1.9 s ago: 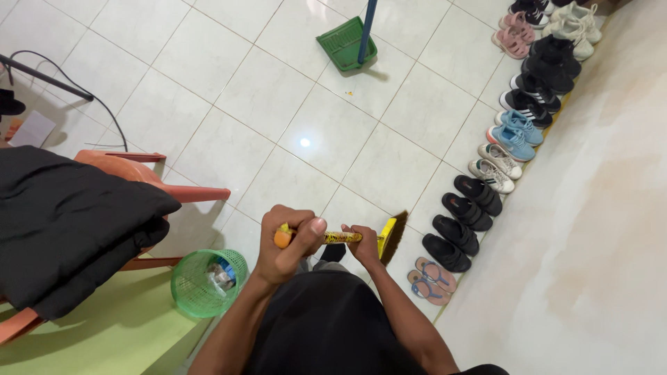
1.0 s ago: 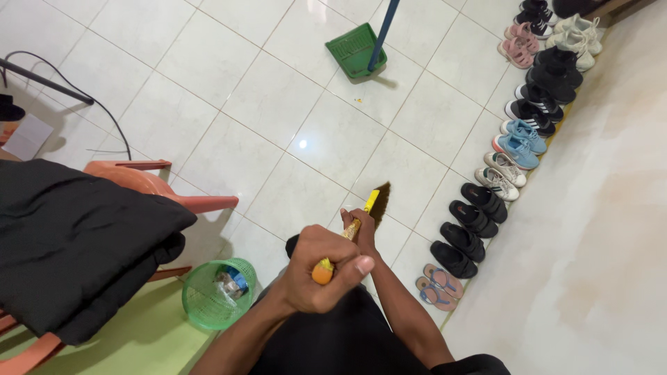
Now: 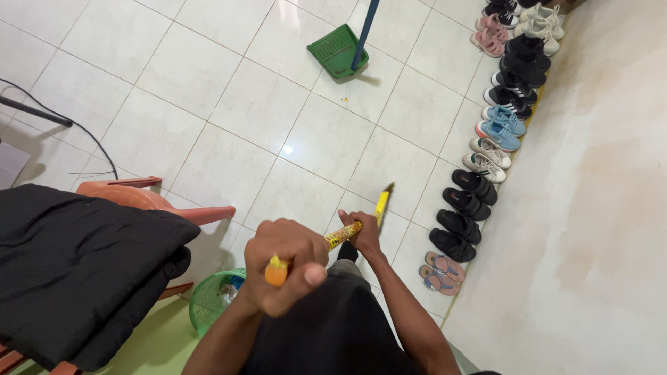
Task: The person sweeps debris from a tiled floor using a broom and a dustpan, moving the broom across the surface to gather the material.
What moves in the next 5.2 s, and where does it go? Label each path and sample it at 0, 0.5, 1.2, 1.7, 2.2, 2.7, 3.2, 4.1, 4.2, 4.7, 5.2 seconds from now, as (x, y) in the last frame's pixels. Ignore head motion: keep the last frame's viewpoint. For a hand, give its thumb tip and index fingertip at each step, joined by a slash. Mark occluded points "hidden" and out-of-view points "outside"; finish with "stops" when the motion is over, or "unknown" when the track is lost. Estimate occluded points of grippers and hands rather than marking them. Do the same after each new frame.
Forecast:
broom with yellow patterned handle: (351, 230) (358, 238) (344, 229) (347, 223) (382, 239) (432, 275) (441, 267) (437, 259) (436, 259) (425, 284) (411, 288)
left hand: (324, 270)/(286, 280) (349, 229)/(325, 253) (350, 264)/(316, 284) (376, 303)/(330, 308) (407, 356)/(353, 349) (445, 295)/(407, 312) (511, 320)/(477, 336) outside outside outside (432, 311)/(400, 337)
right hand: (339, 212)/(355, 229) (349, 226)/(362, 241) (335, 211)/(345, 225) (331, 201)/(344, 217) (353, 216)/(367, 234) (402, 252)/(412, 269) (403, 242)/(416, 257) (390, 228)/(404, 239) (388, 228)/(403, 239) (386, 244)/(398, 260) (391, 270)/(395, 271)

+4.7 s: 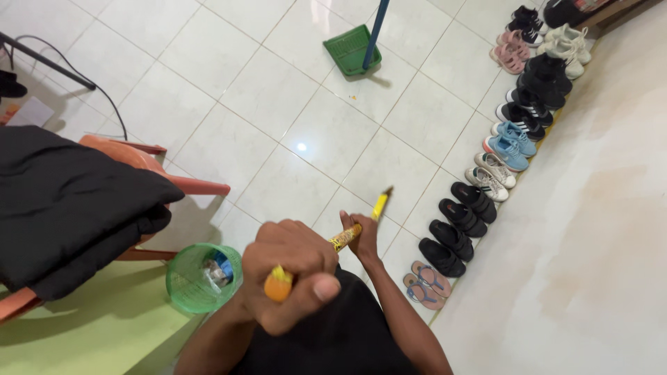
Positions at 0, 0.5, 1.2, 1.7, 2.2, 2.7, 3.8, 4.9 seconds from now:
broom with yellow patterned handle: (351, 233) (351, 250) (308, 232) (306, 238) (335, 279) (398, 297) (416, 350) (354, 298)
left hand: (332, 281)/(284, 287) (330, 234)/(298, 258) (284, 263)/(251, 287) (279, 349)/(228, 348) (268, 321)/(235, 327) outside outside outside
right hand: (342, 212)/(351, 231) (349, 246)/(354, 249) (312, 214)/(327, 228) (310, 209)/(323, 225) (340, 248)/(347, 268) (376, 276)/(373, 296) (384, 294)/(399, 307) (341, 258)/(354, 267)

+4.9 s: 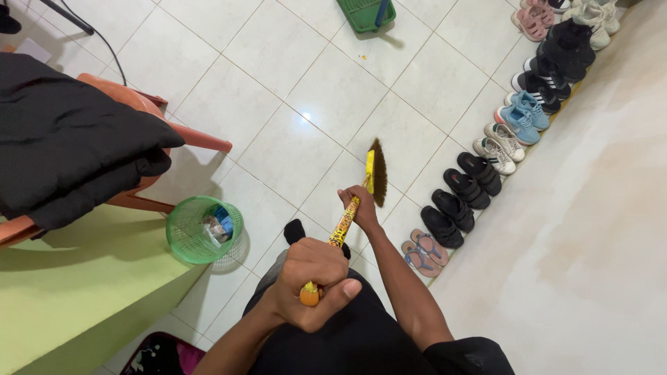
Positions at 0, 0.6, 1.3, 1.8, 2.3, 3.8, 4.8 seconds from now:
broom with yellow patterned handle: (350, 210) (314, 212) (317, 228) (307, 217) (342, 228) (399, 253) (390, 295)
left hand: (353, 282)/(311, 293) (227, 299)/(195, 294) (267, 239)/(237, 252) (270, 277)/(225, 280) (317, 344)/(265, 334) (459, 349)/(409, 352) (383, 344)/(355, 353)
right hand: (339, 191)/(351, 201) (315, 195)/(335, 209) (325, 213)/(336, 230) (312, 195)/(324, 211) (332, 201)/(349, 217) (369, 231)/(378, 238) (367, 265)/(382, 283)

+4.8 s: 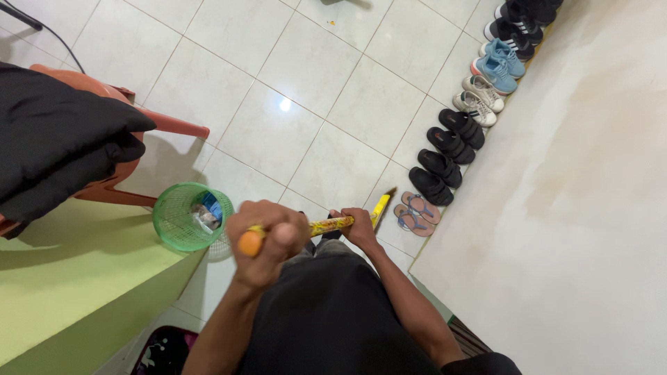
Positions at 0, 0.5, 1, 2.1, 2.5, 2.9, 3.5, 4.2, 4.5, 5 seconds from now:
broom with yellow patterned handle: (340, 223) (326, 213) (314, 208) (319, 225) (302, 221) (289, 219) (325, 232) (341, 233) (339, 228) (299, 200)
left hand: (289, 228)/(275, 250) (308, 247)/(278, 270) (310, 297)/(266, 303) (274, 228)/(245, 251) (265, 254)/(229, 270) (209, 252)/(185, 266) (272, 204)/(244, 227) (322, 225)/(295, 249) (324, 239)/(299, 258) (273, 235)/(236, 246)
right hand: (331, 211)/(348, 226) (320, 199)/(335, 209) (308, 189)/(325, 200) (321, 214)/(334, 227) (305, 204)/(320, 217) (297, 202)/(312, 216) (332, 233)/(337, 236) (334, 224)/(342, 233) (327, 214)/(338, 228) (300, 186)/(315, 201)

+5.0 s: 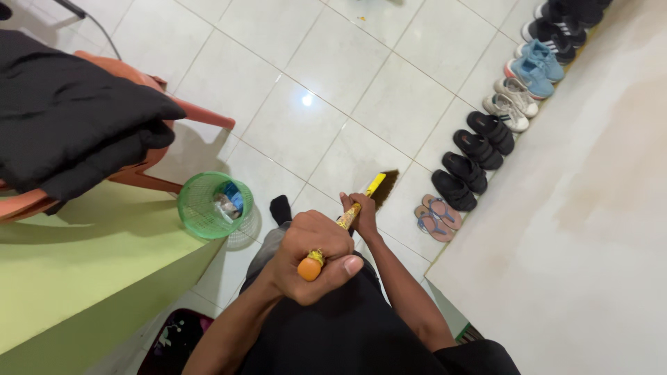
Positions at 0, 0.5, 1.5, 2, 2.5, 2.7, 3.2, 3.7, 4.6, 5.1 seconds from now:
broom with yellow patterned handle: (350, 215) (294, 196) (321, 173) (351, 136) (357, 134) (364, 135) (362, 125) (330, 93) (318, 65) (358, 76)
left hand: (354, 261)/(314, 269) (211, 235)/(172, 237) (293, 158)/(260, 169) (367, 139)/(326, 152) (342, 128)/(296, 128) (338, 109)/(292, 116) (339, 66)/(311, 93) (294, 16)/(261, 38) outside outside/(309, 4)
right hand: (340, 195)/(353, 212) (306, 183)/(321, 201) (324, 172)/(332, 189) (341, 145)/(351, 144) (344, 138)/(360, 157) (356, 140)/(369, 160) (358, 139)/(370, 153) (334, 112)/(343, 127) (329, 98)/(343, 117) (353, 106)/(366, 120)

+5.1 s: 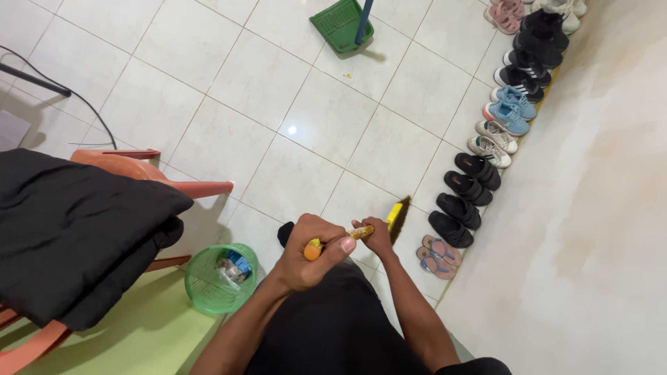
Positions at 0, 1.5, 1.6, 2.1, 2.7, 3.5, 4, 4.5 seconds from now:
broom with yellow patterned handle: (362, 232) (392, 229) (389, 227) (373, 218) (374, 216) (327, 176) (292, 161) (286, 158)
left hand: (350, 240)/(322, 259) (396, 243)/(367, 262) (402, 247)/(371, 266) (401, 260)/(363, 276) (343, 212)/(323, 232) (296, 139)/(274, 170) (242, 137)/(215, 159) (196, 145)/(171, 168)
right hand: (353, 222)/(367, 233) (376, 218)/(391, 228) (370, 216)/(386, 226) (350, 204)/(367, 213) (358, 208)/(376, 222) (326, 178)/(337, 193) (299, 161)/(313, 176) (295, 156)/(314, 170)

